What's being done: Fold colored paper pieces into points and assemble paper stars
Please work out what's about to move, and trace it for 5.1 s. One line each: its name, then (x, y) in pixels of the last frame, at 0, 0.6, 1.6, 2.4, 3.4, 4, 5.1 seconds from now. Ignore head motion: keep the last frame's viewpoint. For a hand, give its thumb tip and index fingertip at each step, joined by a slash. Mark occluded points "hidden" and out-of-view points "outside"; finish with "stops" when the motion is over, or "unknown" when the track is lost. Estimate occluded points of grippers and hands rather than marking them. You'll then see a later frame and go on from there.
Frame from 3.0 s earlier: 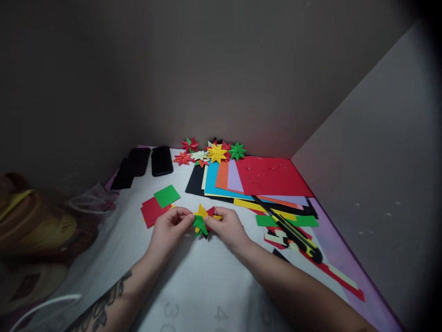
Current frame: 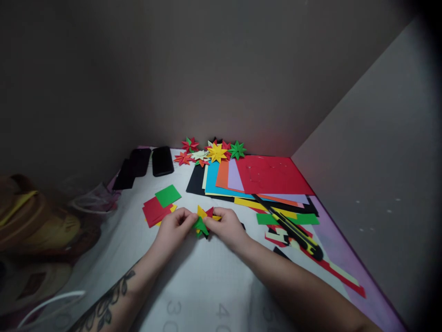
multicolored paper star: (204, 220) (203, 219) (251, 199) (221, 200) (218, 202) (219, 204) (215, 212)
black folded paper point: (242, 226) (242, 226) (243, 233) (212, 209) (213, 212) (213, 210) (210, 217)
left hand: (197, 214)/(193, 224) (199, 216)/(191, 210) (241, 228)/(240, 227) (208, 207)/(207, 204) stops
right hand: (204, 218)/(203, 223) (204, 216)/(204, 219) (253, 194)/(259, 200) (223, 197)/(226, 203) (221, 201)/(223, 205) (221, 202)/(223, 208) (214, 209)/(215, 210)

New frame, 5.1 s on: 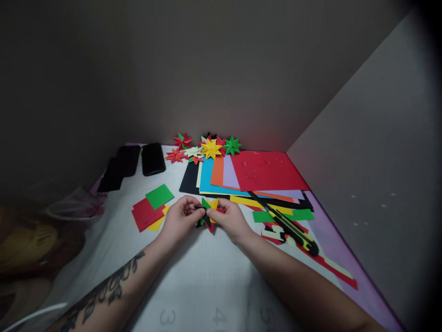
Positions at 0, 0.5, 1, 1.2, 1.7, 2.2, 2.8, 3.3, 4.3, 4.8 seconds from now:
left hand: (205, 210)/(199, 205) (203, 211)/(202, 207) (201, 209)/(202, 211) (201, 211)/(201, 213) (199, 211)/(202, 211) (197, 213)/(201, 215) (198, 210)/(200, 210) (198, 211)/(202, 211) (198, 206)/(202, 205) (200, 208)/(199, 211)

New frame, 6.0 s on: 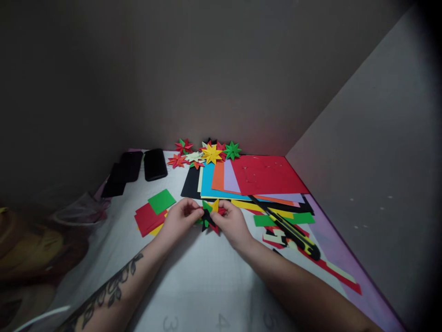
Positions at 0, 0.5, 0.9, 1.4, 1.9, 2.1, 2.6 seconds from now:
right hand: (211, 212)/(211, 212) (209, 216)/(213, 205) (209, 213)/(212, 211) (207, 216)/(209, 209) (210, 211)/(213, 208) (210, 211)/(208, 209) (211, 209)/(209, 202)

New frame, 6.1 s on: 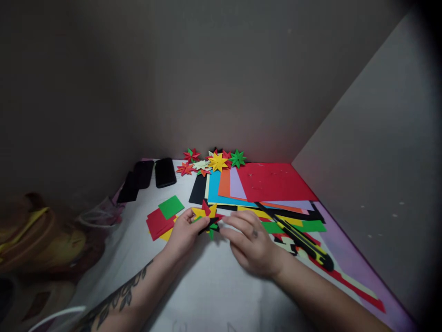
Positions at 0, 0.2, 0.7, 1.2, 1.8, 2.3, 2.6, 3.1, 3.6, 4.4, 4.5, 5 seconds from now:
multicolored paper star: (207, 219) (214, 224) (218, 225) (228, 216) (218, 225) (218, 229) (219, 229) (221, 230) (221, 226) (217, 227) (218, 227) (215, 231)
black folded paper point: (204, 230) (209, 236) hidden hidden (224, 216) (222, 221) (223, 222) (222, 220) (221, 214) (219, 217) (218, 216) (218, 221)
left hand: (210, 218)/(206, 214) (217, 224)/(214, 219) (201, 208)/(213, 215) (206, 212)/(212, 212) (217, 226)/(212, 216) (221, 230)/(218, 224) (221, 231)/(219, 226) (222, 230)/(217, 229) (217, 231)/(220, 230) (215, 223)/(203, 205) stops
right hand: (231, 236)/(220, 231) (228, 231)/(218, 227) (227, 231)/(218, 228) (231, 216)/(230, 212) (224, 223)/(224, 215) (227, 224)/(222, 220) (228, 225)/(224, 225) (226, 221)/(225, 221) (222, 217)/(224, 217) (224, 222)/(224, 213) (224, 222)/(224, 213) (219, 229)/(220, 224)

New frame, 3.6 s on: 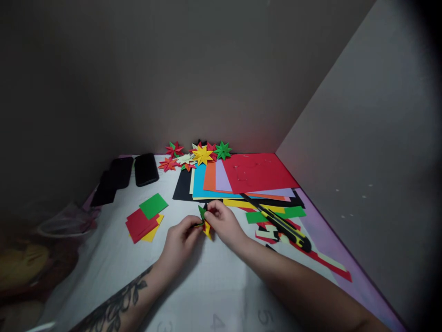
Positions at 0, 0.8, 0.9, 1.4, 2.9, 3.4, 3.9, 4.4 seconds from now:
black folded paper point: (205, 209) (203, 212) (202, 212) (202, 216) hidden (189, 231) (195, 230) (191, 236)
left hand: (201, 228)/(204, 226) (199, 219)/(186, 202) (198, 220)/(185, 199) (199, 222)/(188, 199) (190, 209)/(198, 212) (197, 220)/(196, 210) (193, 211)/(199, 208) (199, 223)/(192, 209)
right hand: (206, 213)/(208, 213) (208, 217)/(208, 208) (208, 217)/(208, 208) (203, 225)/(204, 219) (212, 231)/(208, 232) (217, 225)/(212, 212) (207, 223)/(210, 206) (210, 218)/(213, 208)

